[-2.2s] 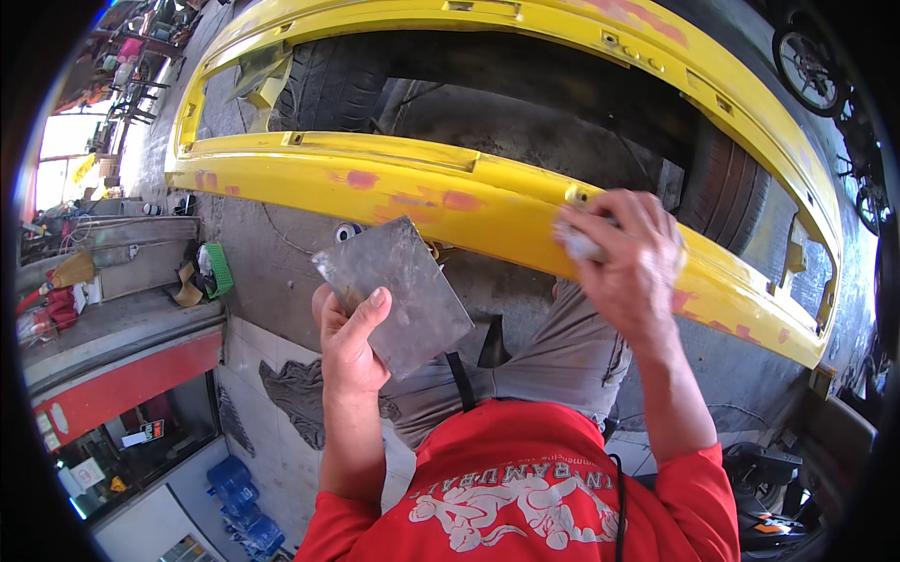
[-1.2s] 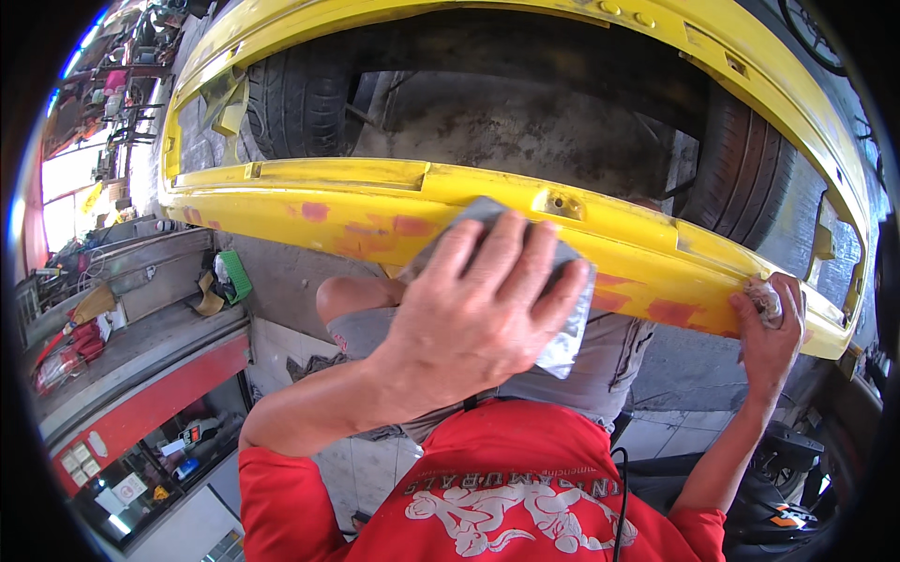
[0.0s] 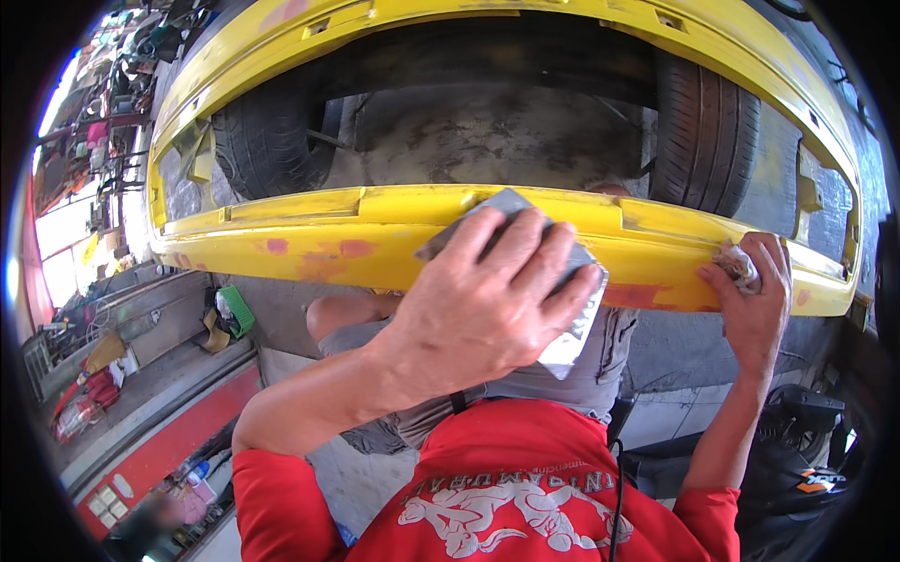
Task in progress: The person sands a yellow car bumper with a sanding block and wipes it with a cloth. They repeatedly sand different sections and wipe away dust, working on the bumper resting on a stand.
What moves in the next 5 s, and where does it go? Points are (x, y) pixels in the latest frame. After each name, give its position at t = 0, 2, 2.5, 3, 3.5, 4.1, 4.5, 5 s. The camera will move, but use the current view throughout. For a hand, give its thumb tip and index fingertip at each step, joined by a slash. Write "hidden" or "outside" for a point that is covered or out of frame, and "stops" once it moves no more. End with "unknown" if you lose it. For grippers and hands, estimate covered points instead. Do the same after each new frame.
gray sandpaper sanding block: (527, 274) (348, 347) (307, 338) (269, 370) (275, 331) (250, 277) (238, 274) (283, 282)
crumpled whitish cloth: (738, 267) (414, 320) (618, 255) (257, 222) (426, 223) (623, 243) (634, 255) (620, 262)
left hand: (563, 297)/(587, 270) (326, 348)/(326, 322) (285, 343)/(286, 319) (250, 370)/(247, 355) (284, 341)/(277, 326) (268, 286)/(257, 254) (261, 283)/(253, 248) (308, 284)/(300, 259)
right hand: (702, 269)/(733, 254) (398, 345)/(402, 340) (593, 272)/(578, 223) (245, 257)/(225, 240) (447, 243)/(395, 215) (609, 263)/(609, 224) (616, 268)/(618, 231) (608, 278)/(609, 234)

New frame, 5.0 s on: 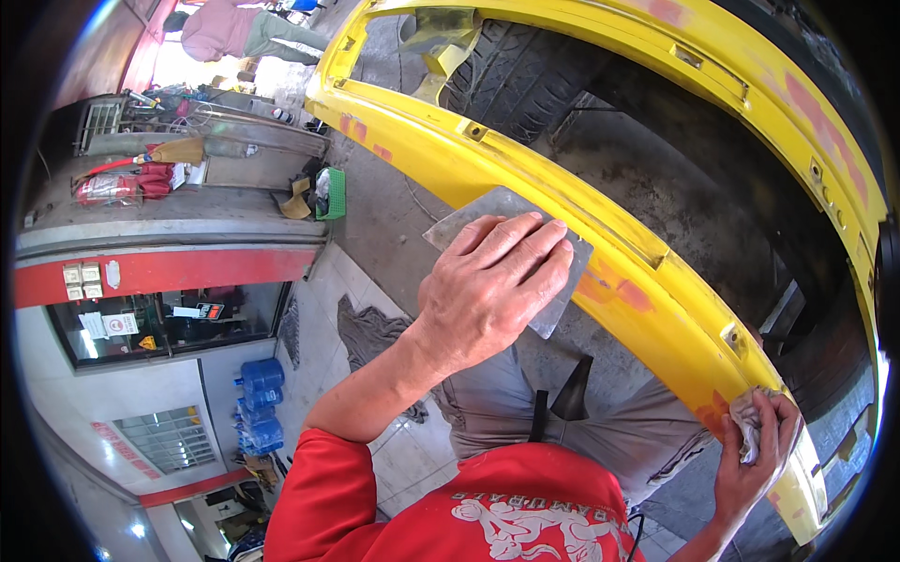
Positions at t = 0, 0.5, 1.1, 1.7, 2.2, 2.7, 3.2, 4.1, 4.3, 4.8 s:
gray sandpaper sanding block: (517, 256) (514, 253) (510, 256) (512, 249) (539, 373) (654, 394) (666, 348) (716, 404) (721, 407) (712, 396)
crumpled whitish cloth: (750, 421) (748, 418) (746, 419) (750, 425) (682, 333) (771, 443) (790, 476) stops
left hand: (543, 277)/(558, 252) (543, 275)/(558, 248) (537, 276)/(553, 251) (535, 276)/(556, 244) (539, 377)/(568, 349) (653, 416)/(690, 400) (649, 379)/(692, 384) (698, 425)/(725, 434) (702, 429)/(730, 438) (697, 423)/(728, 431)
right hand: (733, 425)/(759, 399) (731, 423)/(759, 394) (724, 430)/(755, 400) (722, 436)/(756, 402) (635, 353)/(648, 305) (752, 452)/(773, 424) (774, 475)/(799, 461) stops

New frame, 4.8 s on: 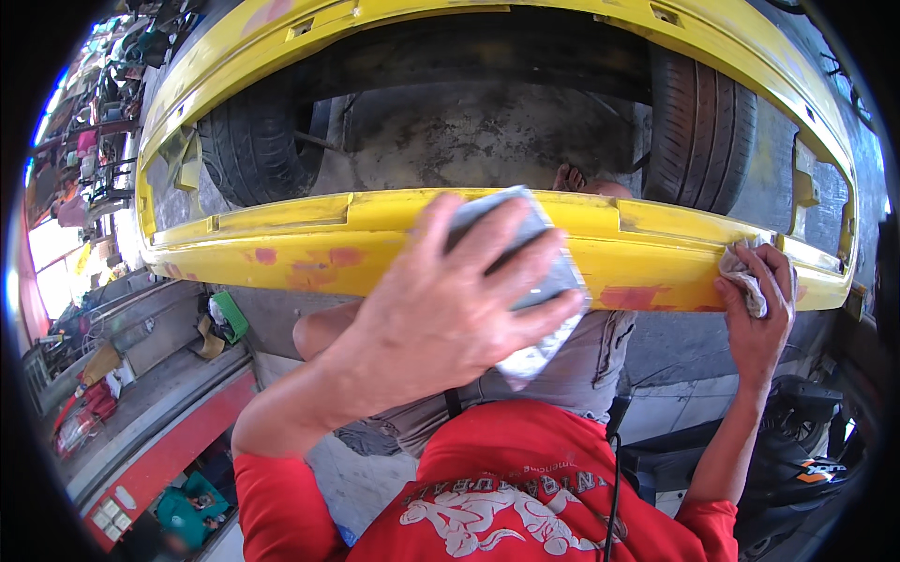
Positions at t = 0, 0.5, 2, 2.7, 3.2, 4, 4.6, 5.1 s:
gray sandpaper sanding block: (517, 278) (488, 308) (474, 326) (572, 335) (562, 344) (568, 341) (600, 342) (606, 347)
crumpled whitish cloth: (745, 273) (744, 268) (737, 271) (733, 275) (734, 275) (733, 275) (745, 280) (773, 280)
left hand: (522, 314)/(576, 297) (464, 322)/(512, 286) (439, 311)/(503, 303) (532, 310)/(589, 303) (532, 311)/(584, 301) (545, 307)/(605, 298) (567, 308)/(624, 301) (583, 311)/(632, 299)
right hand: (722, 283)/(743, 250) (722, 276)/(736, 245) (724, 289)/(732, 247) (708, 291)/(725, 246) (705, 293)/(724, 247) (706, 292)/(723, 246) (724, 297)/(740, 251) (755, 290)/(773, 252)

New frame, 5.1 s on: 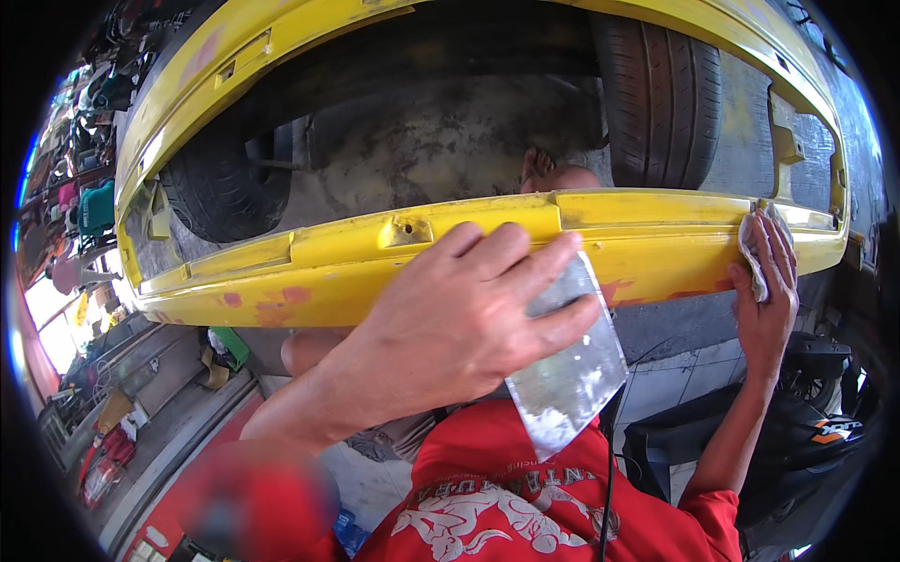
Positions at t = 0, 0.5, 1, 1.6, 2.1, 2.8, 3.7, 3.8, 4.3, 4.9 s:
gray sandpaper sanding block: (562, 354) (607, 349) (583, 346) (467, 355) (463, 350) (554, 348) (601, 341) (584, 348) (300, 420) (344, 408)
crumpled whitish cloth: (759, 250) (758, 246) (757, 250) (760, 248) (763, 248) (761, 246) (759, 246) (759, 246) (413, 271) (568, 259)
left hand: (533, 319)/(588, 299) (566, 318)/(624, 303) (560, 310)/(612, 296) (427, 332)/(471, 316) (437, 335)/(479, 317) (520, 327)/(561, 304) (566, 319)/(611, 298) (545, 322)/(598, 296) (317, 394)/(289, 370) (342, 398)/(325, 351)
right hand: (741, 262)/(756, 219) (733, 260)/(754, 218) (730, 262)/(754, 219) (736, 261)/(755, 218) (744, 260)/(758, 217) (742, 260)/(758, 216) (735, 259)/(755, 216) (738, 257)/(756, 216) (394, 321)/(341, 285) (537, 287)/(521, 246)

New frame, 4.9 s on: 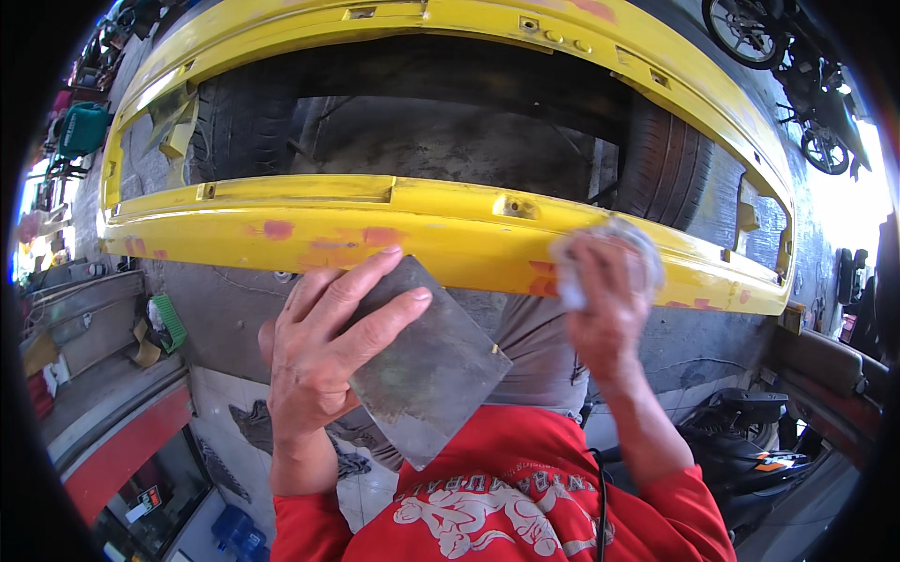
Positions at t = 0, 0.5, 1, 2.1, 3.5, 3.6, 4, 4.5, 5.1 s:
gray sandpaper sanding block: (419, 362) (446, 330) (504, 309) (551, 314) (599, 326) (608, 327) (367, 337) (272, 409) (442, 292)
crumpled whitish cloth: (605, 264) (628, 265) (702, 281) (697, 283) (698, 283) (698, 283) (544, 258) (576, 250) (494, 236)
left hand: (410, 354)/(421, 294) (408, 322)/(452, 274) (477, 295)/(526, 278) (542, 293)/(582, 277) (582, 292)/(615, 285) (589, 294)/(619, 288) (376, 321)/(374, 255) (269, 393)/(253, 343) (461, 301)/(454, 310)
right hand: (571, 287)/(575, 248) (595, 285)/(595, 249) (678, 290)/(693, 262) (667, 292)/(687, 262) (668, 293)/(687, 264) (668, 293)/(687, 264) (494, 296)/(486, 245) (560, 272)/(551, 235) (442, 255)/(425, 208)

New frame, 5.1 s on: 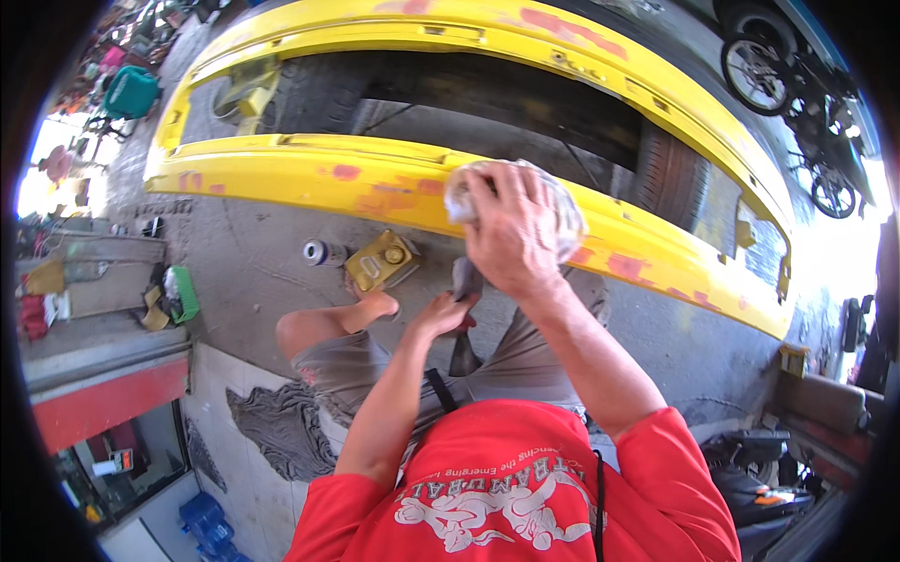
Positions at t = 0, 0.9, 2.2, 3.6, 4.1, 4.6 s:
gray sandpaper sanding block: (463, 288) hidden (237, 227) (487, 248) (506, 255) (554, 261)
crumpled whitish cloth: (520, 208) (658, 253) (379, 183) (716, 290) (711, 284) (731, 292)
left hand: (479, 296)/(471, 309) (466, 310)/(458, 316) (247, 249)/(256, 205) (470, 238)/(509, 230) (495, 243)/(522, 230) (543, 248)/(567, 235)
right hand: (476, 222)/(469, 177) (641, 246)/(643, 236) (332, 194)/(331, 168) (698, 284)/(713, 271) (687, 281)/(707, 269) (708, 289)/(724, 278)

